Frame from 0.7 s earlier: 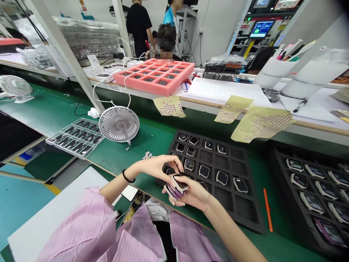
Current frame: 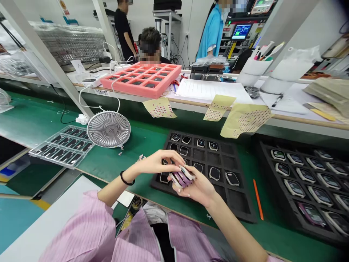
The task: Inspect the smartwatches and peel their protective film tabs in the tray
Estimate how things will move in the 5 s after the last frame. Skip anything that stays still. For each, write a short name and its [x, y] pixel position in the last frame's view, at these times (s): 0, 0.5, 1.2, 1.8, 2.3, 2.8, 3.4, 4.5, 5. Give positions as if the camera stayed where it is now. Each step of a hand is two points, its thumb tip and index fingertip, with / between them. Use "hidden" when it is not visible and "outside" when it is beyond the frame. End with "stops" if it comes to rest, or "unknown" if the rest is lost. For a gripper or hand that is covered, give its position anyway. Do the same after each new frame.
stack of purple and silver smartwatches: [182, 178] [182, 177] [186, 161] [192, 162] [204, 151] [206, 151] stops
left hand: [181, 168]/[183, 166] [184, 171]/[182, 164] [187, 165]/[192, 155] [198, 174]/[199, 156] [184, 138]/[183, 140] [188, 140]/[193, 141] [186, 140]/[187, 142] stops
right hand: [182, 164]/[173, 169] [181, 165]/[177, 173] [184, 159]/[187, 143] [190, 161]/[189, 158] [201, 147]/[200, 146] [203, 148]/[203, 146] stops

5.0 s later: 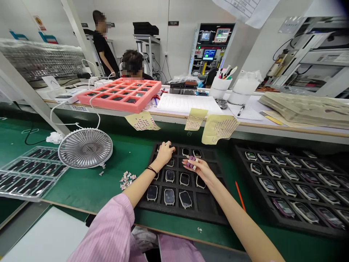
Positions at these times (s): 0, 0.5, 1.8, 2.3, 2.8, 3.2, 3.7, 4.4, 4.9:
stack of purple and silver smartwatches: [191, 162] [190, 163] [191, 162] [191, 162] [205, 156] [205, 149] [204, 148] [210, 153] hidden
left hand: [172, 150]/[174, 152] [171, 150]/[174, 152] [171, 150]/[173, 152] [171, 150]/[173, 151] [170, 149]/[172, 151] [168, 149]/[170, 150] [167, 149]/[170, 150] [167, 151]/[172, 148] [185, 167]/[186, 158]
right hand: [188, 161]/[188, 157] [188, 160]/[188, 158] [188, 160]/[188, 158] [189, 160]/[188, 157] [202, 151]/[202, 149] [200, 144]/[204, 143] [201, 144]/[202, 145] [206, 150]/[207, 148] [208, 156]/[207, 158]

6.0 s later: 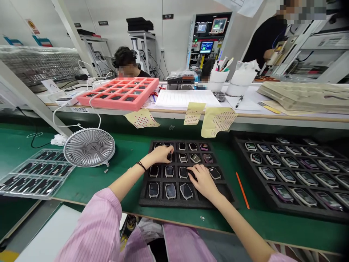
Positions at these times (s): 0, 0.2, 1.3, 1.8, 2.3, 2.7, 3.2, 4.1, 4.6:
stack of silver smartwatches: [170, 156] [160, 152] [158, 156] [158, 155] [153, 170] [155, 168] [170, 172] [162, 172] [164, 176]
left hand: [168, 161]/[172, 154] [161, 157]/[162, 149] [157, 161]/[158, 153] [159, 161]/[161, 154] [151, 175]/[159, 168] [157, 173]/[162, 164] [167, 176]/[175, 169] [170, 180]/[167, 164] [171, 183]/[170, 169]
right hand: [190, 174]/[187, 171] [190, 184]/[185, 180] [174, 207]/[172, 200] [173, 207]/[173, 201] [173, 207]/[173, 201] [173, 207]/[173, 201] [173, 207]/[173, 201] [162, 172]/[159, 169] [162, 176]/[161, 173]

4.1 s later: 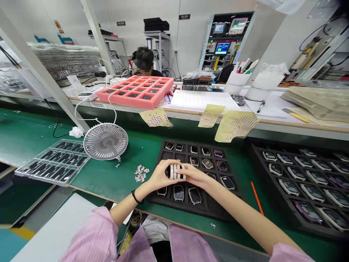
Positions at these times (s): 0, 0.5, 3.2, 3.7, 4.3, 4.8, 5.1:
stack of silver smartwatches: [174, 172] [176, 176] [182, 172] [181, 172] [182, 171] [184, 159] [182, 159]
right hand: [175, 172]/[171, 169] [174, 176]/[172, 173] [175, 174]/[174, 168] [175, 175]/[174, 168] [175, 174]/[174, 167] [179, 159]/[179, 153] [176, 160]/[176, 153]

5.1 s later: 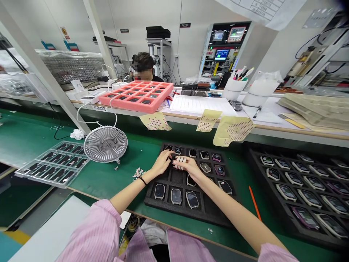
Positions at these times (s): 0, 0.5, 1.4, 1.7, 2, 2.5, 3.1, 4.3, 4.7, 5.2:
silver smartwatch: hidden hidden hidden hidden [192, 179] [192, 179] [192, 179] [193, 178] [197, 179] [203, 180]
left hand: [168, 160]/[175, 153] [181, 172]/[185, 160] [179, 186]/[183, 172] [173, 178]/[179, 172] [165, 164]/[168, 161] [178, 162]/[180, 158] [179, 174]/[183, 164] [189, 182]/[197, 179] [206, 184]/[217, 180] [219, 182]/[226, 180]
right hand: [174, 163]/[175, 156] [172, 164]/[172, 161] [178, 159]/[174, 156] [182, 167]/[178, 165] [183, 193]/[178, 193] [183, 204]/[179, 204] [183, 203]/[179, 203] stops

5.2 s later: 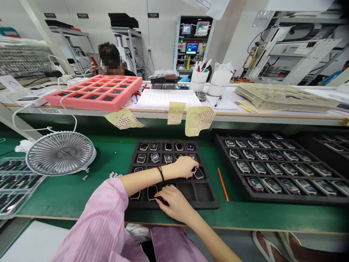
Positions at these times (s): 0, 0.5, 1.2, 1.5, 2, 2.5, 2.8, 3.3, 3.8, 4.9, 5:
silver smartwatch: [177, 173] [183, 173] [186, 174] [190, 170] [185, 168] [180, 166] [177, 165] [155, 195] [151, 192] [141, 188] [140, 188]
silver smartwatch: [185, 175] [186, 176] [188, 176] [191, 171] [187, 170] [182, 168] [179, 167] [157, 195] [154, 192] [142, 188] [141, 188]
silver smartwatch: [198, 172] [198, 172] [198, 172] [198, 172] [200, 173] [202, 174] [181, 169] [158, 197] [156, 193] [140, 189] [139, 189]
left hand: [191, 172]/[197, 169] [181, 178]/[190, 173] [184, 177]/[193, 171] [190, 176]/[194, 169] [199, 175]/[202, 172] [202, 180]/[203, 171] [180, 175]/[180, 163] [150, 199]/[158, 190] [153, 199]/[157, 185] [113, 189]/[114, 187] [114, 190]/[113, 190]
right hand: [158, 201]/[155, 200] [159, 199]/[156, 200] [159, 198]/[156, 200] [159, 198]/[156, 199] [159, 199]/[155, 198] [159, 198]/[156, 199] [173, 197]/[168, 197] [174, 194]/[170, 193] [171, 197]/[167, 193] [141, 181]/[136, 180] [140, 181]/[135, 180]

